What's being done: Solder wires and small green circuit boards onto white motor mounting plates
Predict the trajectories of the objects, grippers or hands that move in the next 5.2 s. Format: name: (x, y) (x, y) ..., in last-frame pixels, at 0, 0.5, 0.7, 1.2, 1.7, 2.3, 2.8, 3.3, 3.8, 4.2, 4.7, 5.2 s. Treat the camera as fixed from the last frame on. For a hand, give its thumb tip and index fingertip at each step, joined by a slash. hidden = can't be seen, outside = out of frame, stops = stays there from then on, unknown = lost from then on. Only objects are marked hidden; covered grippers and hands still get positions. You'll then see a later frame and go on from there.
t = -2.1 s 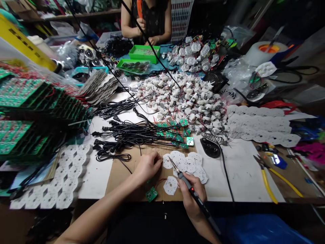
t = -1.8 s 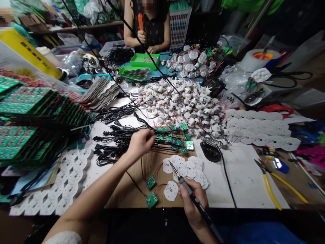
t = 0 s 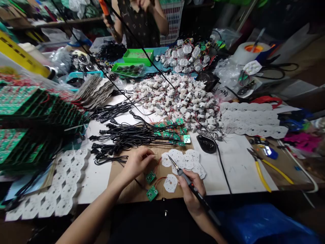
soldering iron: (193, 188) (192, 189) (190, 190) (188, 188) (188, 187) (190, 186) (174, 175) (174, 174) (182, 183) (190, 191) (188, 190) (187, 189)
small white motor with wires: (151, 157) (147, 151) (145, 151) (144, 151) (144, 151) (145, 151) stops
left hand: (154, 155)/(153, 158) (160, 159)/(158, 163) (160, 159)/(158, 163) (160, 159)/(158, 163) (160, 159)/(157, 163) (158, 160)/(159, 161) (160, 161)/(159, 164) (159, 161)/(160, 163) (159, 159)/(160, 162) (157, 159)/(157, 162) stops
right hand: (182, 177)/(183, 171) (181, 176)/(181, 172) (180, 177)/(179, 173) (177, 177)/(177, 172) (177, 176)/(177, 171) (179, 174)/(178, 169) (164, 161)/(161, 157) (165, 161)/(163, 157) (172, 174)/(170, 166) (179, 179)/(173, 171) (176, 177)/(170, 171) (175, 176)/(169, 171)

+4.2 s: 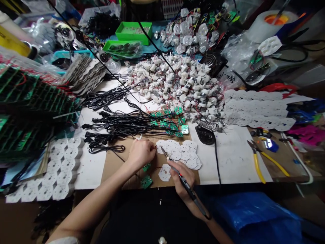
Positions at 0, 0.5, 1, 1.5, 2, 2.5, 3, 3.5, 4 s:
soldering iron: (184, 182) (181, 180) (181, 179) (183, 176) (182, 176) (182, 174) (179, 173) (177, 174) (185, 174)
right hand: (173, 169)/(167, 162) (170, 167)/(164, 161) (169, 166)/(163, 162) (173, 166)/(168, 159) (172, 165)/(167, 159) (171, 162)/(166, 157) (169, 163)/(164, 158) (168, 163)/(161, 159) (177, 163)/(171, 158)

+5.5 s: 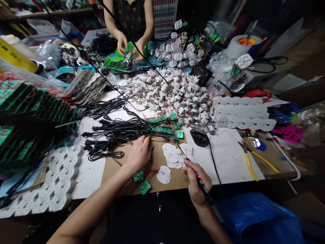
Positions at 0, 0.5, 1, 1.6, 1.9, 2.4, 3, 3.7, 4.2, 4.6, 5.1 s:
soldering iron: (199, 180) (202, 181) (223, 177) (222, 173) (220, 171) (193, 179) (186, 177) (184, 177) (185, 177) (188, 177) (190, 178)
green circuit board with black cord: hidden (153, 138) (160, 153) (150, 165) (150, 165) (149, 164) (151, 161) stops
left hand: (151, 145)/(150, 139) (147, 142)/(149, 137) (157, 151)/(157, 146) (162, 151)/(161, 154) (162, 152)/(161, 155) (161, 150)/(158, 154) (159, 150)/(158, 153) (159, 149)/(158, 152) (159, 149)/(159, 151) (160, 150)/(158, 152) (160, 148)/(161, 149)
right hand: (190, 168)/(184, 161) (193, 168)/(187, 162) (213, 160)/(211, 153) (212, 156)/(210, 151) (211, 155)/(209, 150) (185, 168)/(181, 161) (177, 166)/(173, 160) (175, 166)/(170, 160) (176, 167)/(172, 160) (179, 167)/(175, 160) (180, 166)/(176, 160)

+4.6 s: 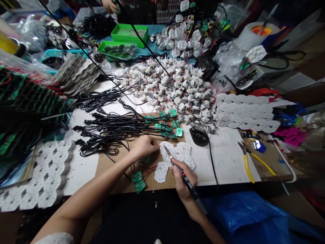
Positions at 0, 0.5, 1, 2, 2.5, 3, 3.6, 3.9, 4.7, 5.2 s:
soldering iron: (185, 178) (186, 179) (185, 178) (181, 177) (178, 180) (182, 179) (185, 178) (184, 175) (183, 177) (184, 179)
small white motor with wires: hidden hidden hidden hidden hidden hidden hidden (142, 97) (133, 115) (141, 132)
left hand: (156, 147)/(155, 150) (157, 146)/(158, 146) (154, 146)/(155, 149) (153, 150)/(154, 154) (154, 150)/(154, 154) (154, 149)/(154, 153) (141, 111)/(143, 112) (144, 93)/(137, 96) (136, 111)/(136, 111) (140, 128)/(137, 123)
right hand: (176, 167)/(172, 160) (177, 166)/(173, 159) (176, 167)/(172, 160) (172, 167)/(167, 161) (170, 169)/(164, 163) (175, 169)/(170, 163) stops

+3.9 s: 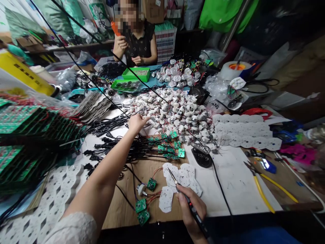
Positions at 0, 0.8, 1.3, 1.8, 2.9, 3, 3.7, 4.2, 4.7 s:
soldering iron: (189, 202) (189, 205) (190, 206) (196, 211) (188, 204) (188, 204) (189, 208) (189, 206) (187, 205)
small white motor with wires: (146, 121) (138, 139) (145, 155) (157, 170) hidden hidden hidden hidden hidden
left hand: (148, 118)/(142, 120) (141, 135)/(141, 134) (144, 151)/(142, 146) (161, 168)/(160, 171) stops

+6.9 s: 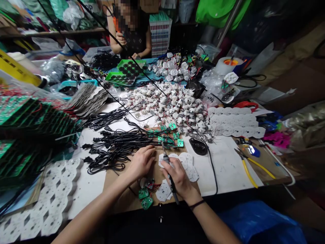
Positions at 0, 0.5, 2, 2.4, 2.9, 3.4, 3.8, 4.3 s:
soldering iron: (170, 174) (182, 185) (178, 172) (174, 169) (175, 170) (176, 170) (189, 174) (189, 186)
green circuit board with black cord: (166, 145) (166, 145) (166, 152) (165, 154) stops
left hand: (152, 157)/(156, 152) (153, 152)/(155, 149) (162, 155)/(163, 159) (161, 157)/(162, 160) stops
right hand: (165, 167)/(160, 162) (176, 175)/(172, 169) (177, 162)/(169, 155) (173, 159)/(165, 152) (174, 160)/(166, 153) (173, 160)/(166, 153) (180, 170)/(178, 161) (180, 179)/(175, 174)

